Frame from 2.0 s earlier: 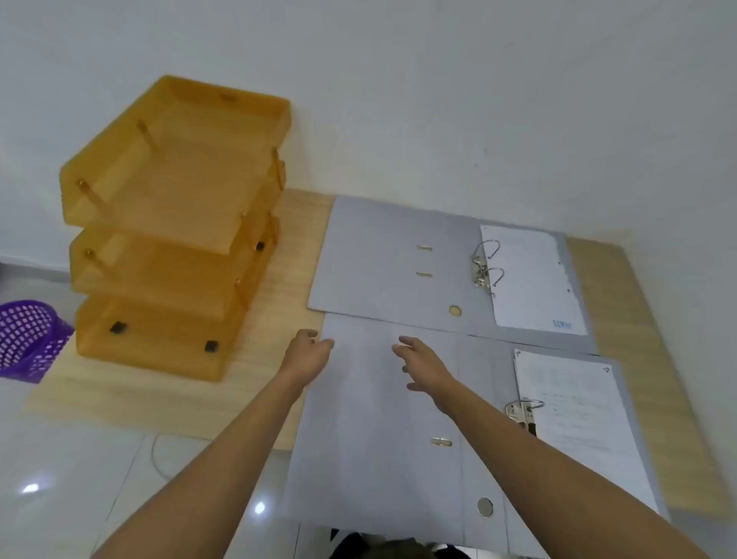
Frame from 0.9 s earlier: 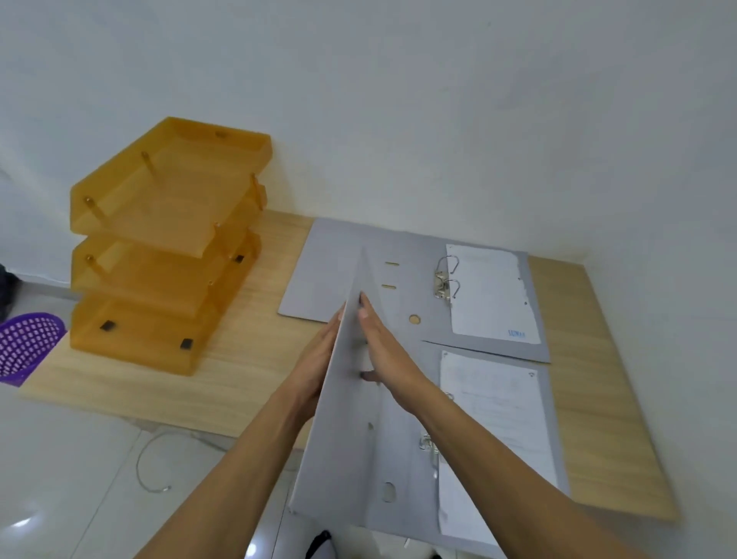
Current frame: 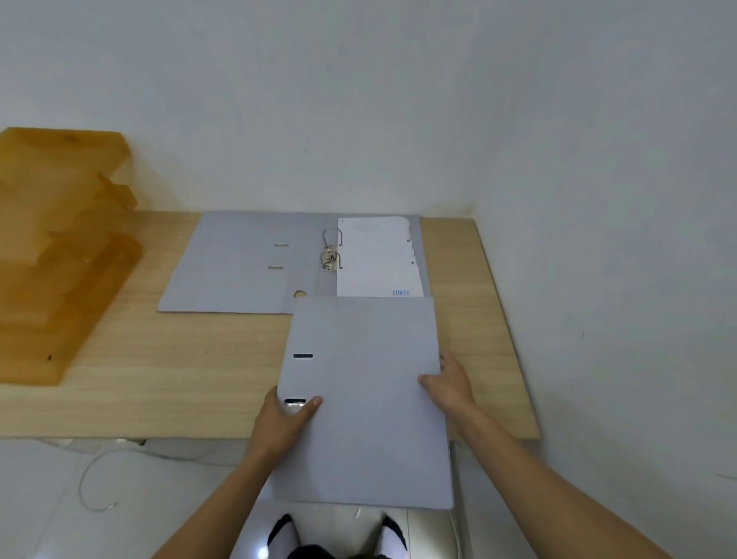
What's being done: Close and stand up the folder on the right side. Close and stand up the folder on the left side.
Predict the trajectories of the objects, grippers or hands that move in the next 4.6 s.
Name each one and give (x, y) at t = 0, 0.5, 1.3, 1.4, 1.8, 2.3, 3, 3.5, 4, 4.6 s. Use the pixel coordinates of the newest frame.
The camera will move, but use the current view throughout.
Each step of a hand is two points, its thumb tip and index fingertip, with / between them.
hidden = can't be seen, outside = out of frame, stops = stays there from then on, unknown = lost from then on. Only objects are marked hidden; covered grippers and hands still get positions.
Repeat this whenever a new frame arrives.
grey lever arch binder: (363, 398) (362, 404) (414, 362) (424, 339) (470, 261) (493, 244) (507, 220) (502, 226) stops
left hand: (319, 400)/(291, 387) (326, 410)/(293, 388) (415, 314)/(431, 331) (432, 305)/(442, 311) (463, 299)/(463, 239) (505, 270)/(486, 204) (505, 243)/(494, 198) (500, 235)/(489, 214) (372, 250)/(369, 245) (183, 271)/(186, 279)
right hand: (422, 384)/(423, 358) (387, 413)/(401, 383) (436, 321)/(433, 313) (450, 292)/(445, 279) (472, 258)/(496, 226) (525, 250)/(531, 243) (522, 238)/(537, 220) (522, 239)/(535, 222) (406, 249)/(408, 237) (242, 260)/(250, 256)

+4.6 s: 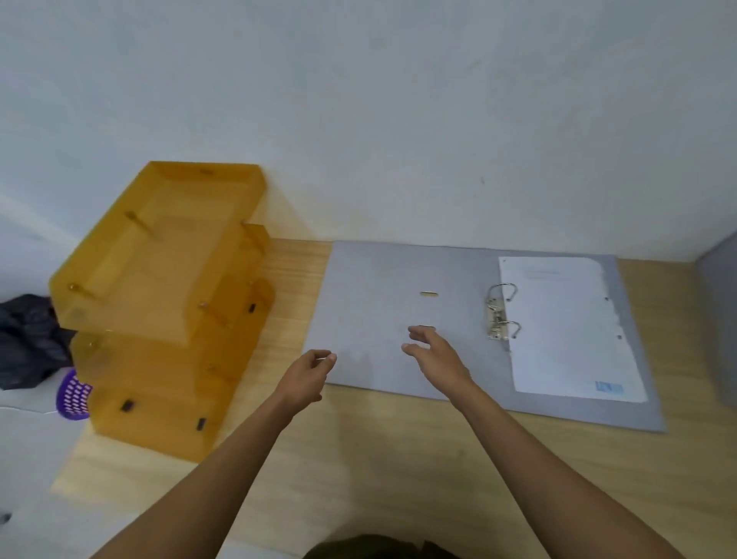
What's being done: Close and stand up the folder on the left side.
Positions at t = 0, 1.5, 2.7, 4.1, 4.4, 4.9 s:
grey lever arch binder: (478, 328) (435, 330) (517, 392) outside outside outside
left hand: (332, 352)/(330, 352) (334, 254)/(378, 259) (486, 404)/(445, 378) outside outside outside
right hand: (403, 343)/(406, 328) (350, 244)/(359, 235) (569, 415)/(574, 374) outside outside outside

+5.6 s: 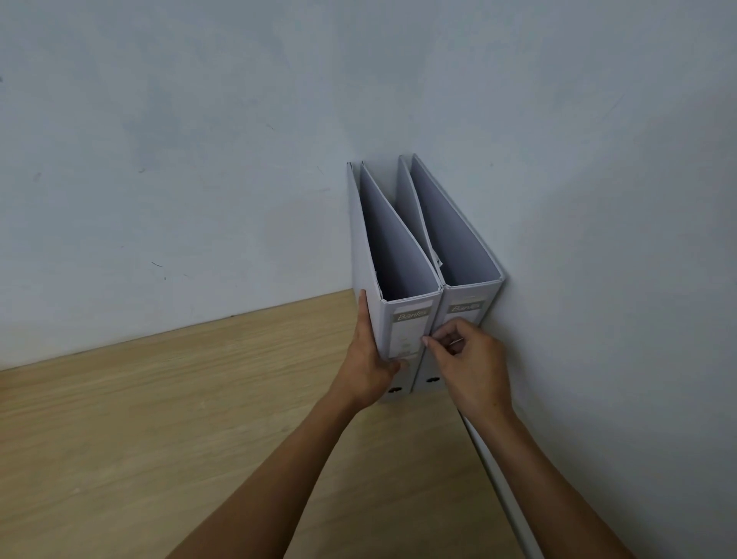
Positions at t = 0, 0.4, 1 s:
left hand: (403, 363)/(366, 299) (395, 370)/(361, 301) (368, 381)/(363, 332)
right hand: (425, 338)/(434, 343) (427, 339)/(435, 343) (428, 353)/(435, 336)

